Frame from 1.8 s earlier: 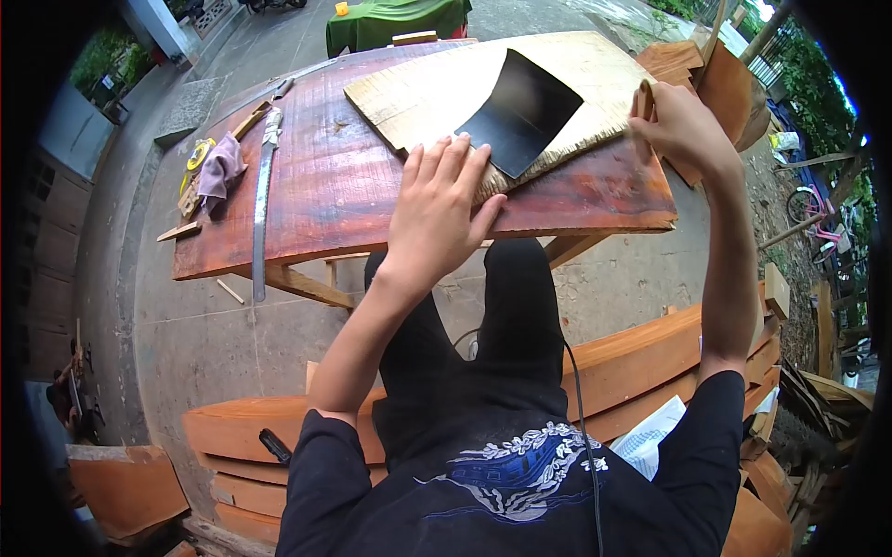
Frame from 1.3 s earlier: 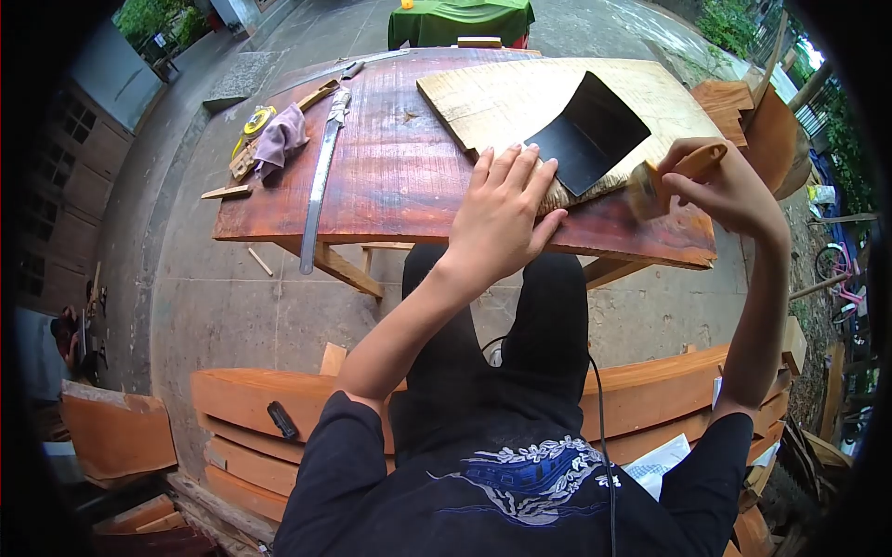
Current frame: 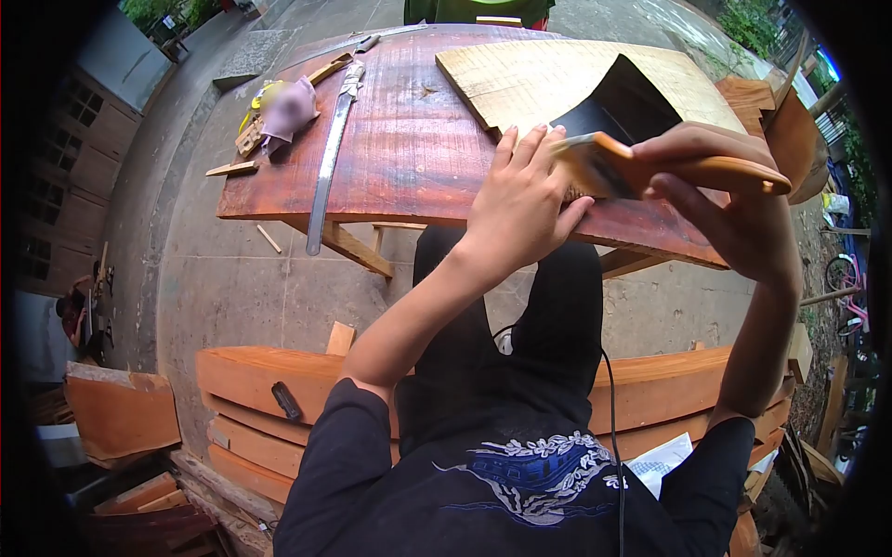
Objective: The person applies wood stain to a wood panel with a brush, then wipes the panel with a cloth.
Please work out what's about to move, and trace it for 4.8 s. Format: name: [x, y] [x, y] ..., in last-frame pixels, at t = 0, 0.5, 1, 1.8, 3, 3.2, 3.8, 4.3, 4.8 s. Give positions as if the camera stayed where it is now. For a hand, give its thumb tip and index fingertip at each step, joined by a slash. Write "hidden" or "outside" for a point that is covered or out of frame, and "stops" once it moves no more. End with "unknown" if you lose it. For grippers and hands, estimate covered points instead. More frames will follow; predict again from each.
orange-handled paintbrush: [648, 170] [601, 112] [477, 139] [657, 227] [256, 260] [455, 198] [515, 264] [540, 92] [694, 117]
left hand: [584, 202]/[575, 148] [575, 203]/[571, 177] [579, 204]/[567, 182] [585, 201]/[579, 146] [585, 203]/[579, 146] [586, 202]/[580, 147] [572, 205]/[580, 157] [588, 205]/[580, 149] [582, 202]/[580, 142]
right hand: [651, 189]/[637, 163] [564, 134]/[571, 124] [542, 186]/[543, 166] [644, 247]/[646, 233] [369, 236]/[402, 165] [376, 267]/[387, 215] [534, 280]/[534, 268] [531, 121]/[553, 118] [691, 92]/[680, 97]

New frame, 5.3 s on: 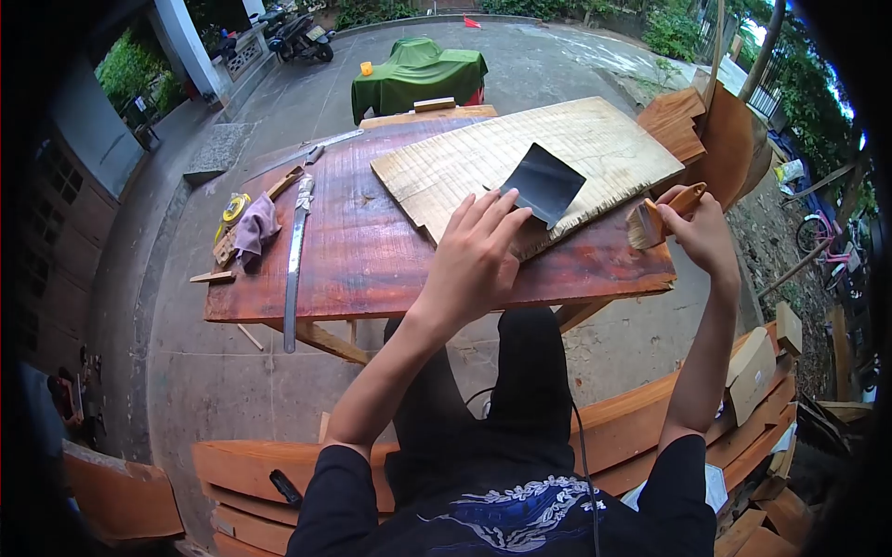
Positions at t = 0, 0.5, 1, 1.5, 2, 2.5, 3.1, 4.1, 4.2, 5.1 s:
orange-handled paintbrush: [663, 214] [680, 241] [654, 163] [583, 207] [598, 201] [535, 180] [378, 102] [631, 144] [584, 186] [588, 206]
pale wood panel: [523, 170] [523, 170] [523, 170] [485, 162] [508, 126] [484, 108] [497, 110] [506, 120] [515, 121] [546, 135]
bent black sheet: [541, 185] [359, 146] [326, 200] stops
left hand: [520, 256]/[526, 204] [381, 186]/[379, 181] [503, 292]/[497, 242] [467, 286]/[484, 254] [433, 290]/[445, 270] [431, 284]/[440, 272] stops
right hand: [665, 206]/[667, 208] [681, 237]/[686, 238] [660, 165]/[653, 159] [584, 218]/[576, 204] [600, 211]/[595, 197] [541, 173]/[536, 178] [386, 112]/[393, 110] [630, 142]/[629, 141] [589, 198]/[588, 190] [592, 209]/[591, 199]

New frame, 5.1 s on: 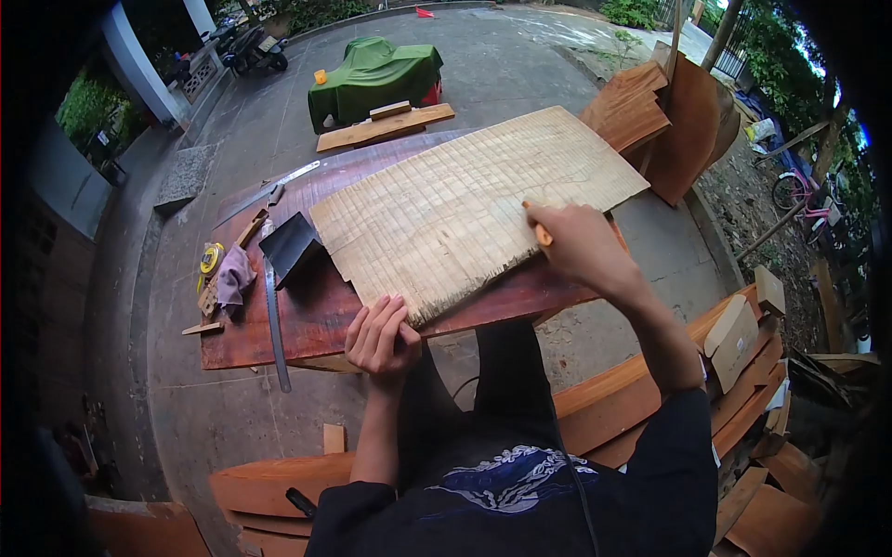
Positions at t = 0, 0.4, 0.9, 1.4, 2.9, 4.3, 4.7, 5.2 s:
orange-handled paintbrush: [538, 227] [560, 220] [552, 250] [443, 251] [567, 205] [534, 291] [597, 259] [610, 255]
left hand: [396, 323]/[402, 310] [389, 335]/[390, 312] [394, 336]/[391, 314] [396, 339]/[378, 311] [399, 334]/[388, 315] stops
right hand: [542, 230]/[541, 219] [560, 228]/[556, 225] [552, 263]/[549, 260] [448, 263]/[444, 259] [566, 214]/[560, 209] [543, 287]/[537, 277] [598, 259]/[591, 257] [611, 255]/[602, 259]

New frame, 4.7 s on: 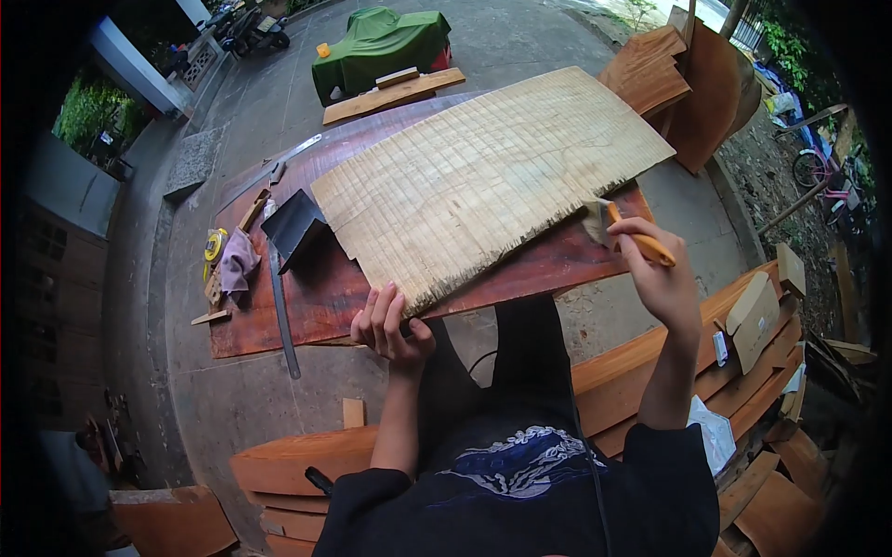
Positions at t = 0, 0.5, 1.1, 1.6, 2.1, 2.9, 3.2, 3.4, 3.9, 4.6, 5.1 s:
orange-handled paintbrush: [624, 233] [639, 229] [583, 241] [675, 239] [662, 211] [660, 223] stops
pale wood panel: [488, 181] [477, 180] [468, 184] [466, 187] [470, 184] [474, 164] [459, 133] [414, 117] [381, 114] [403, 133] [492, 200]
left hand: [410, 316]/[398, 296] [410, 316]/[399, 297] [410, 314]/[400, 297] [412, 317]/[398, 298] [417, 314]/[404, 304] [426, 302]/[385, 276] [393, 288]/[329, 249] [268, 255]/[243, 221] [253, 183]/[243, 181] [268, 218]/[247, 215] [327, 186]/[328, 182]
right hand: [626, 233]/[617, 230] [641, 229]/[630, 234] [577, 241]/[577, 244] [676, 223]/[672, 226] [660, 218]/[665, 203] [659, 228]/[663, 213] [660, 226]/[664, 211] [660, 227]/[664, 212] [660, 229]/[662, 213] [660, 229]/[663, 214] [646, 242]/[656, 219]

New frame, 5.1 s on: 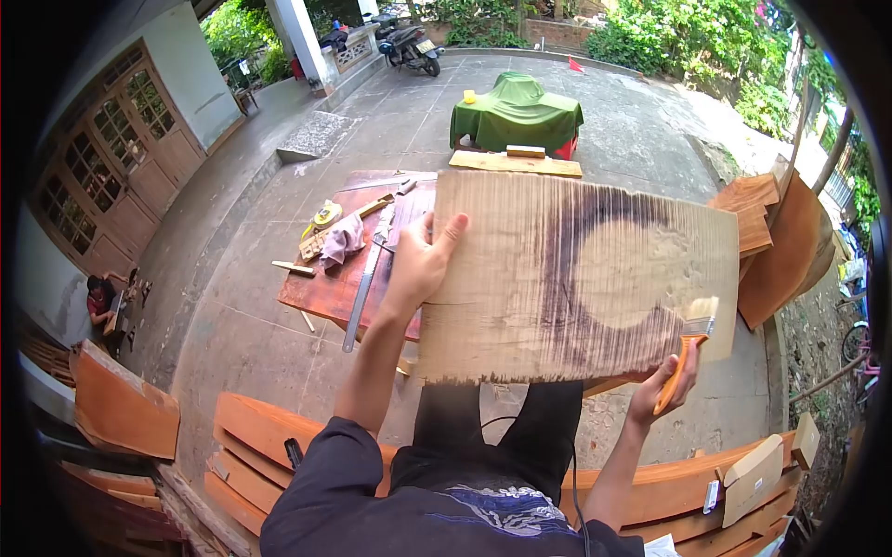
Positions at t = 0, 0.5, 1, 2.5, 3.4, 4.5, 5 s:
orange-handled paintbrush: [689, 345] [670, 341] [667, 317] [706, 255] [613, 337] [528, 357] [677, 303]
pale wood panel: [574, 278] [581, 297] [587, 296] [597, 284] stops
left hand: [464, 216]/[460, 214] [484, 246]/[473, 257] [483, 244]/[453, 261] [525, 374]/[525, 327] [543, 360]/[533, 306] [523, 361]/[488, 297] [524, 358]/[504, 309]
right hand: [676, 357]/[691, 341] [661, 346]/[672, 328] [659, 326]/[667, 304] [704, 263]/[700, 270] [632, 340]/[628, 336] [538, 384]/[530, 369] [668, 308]/[666, 311]

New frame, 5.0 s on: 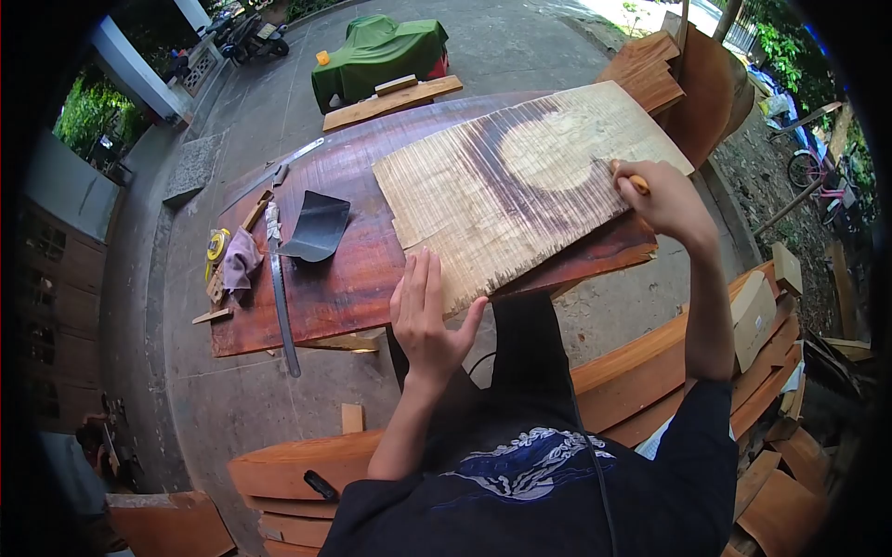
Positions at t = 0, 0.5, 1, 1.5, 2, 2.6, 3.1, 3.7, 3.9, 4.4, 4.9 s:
orange-handled paintbrush: [627, 175] [654, 177] [665, 142] [618, 106] [403, 147] [493, 118] [638, 99] [658, 142] [690, 150] [634, 194] [622, 213]
left hand: [481, 297]/[434, 256] [479, 299]/[447, 264] stops
right hand: [619, 183]/[618, 187] [657, 176]/[653, 189] [659, 142]/[656, 149] [613, 107]/[610, 112] [407, 152]/[406, 160] [497, 111]/[490, 123] [631, 99]/[631, 107] [666, 146]/[660, 153] [680, 153]/[681, 162] [636, 197]/[631, 208] [622, 216]/[620, 221]

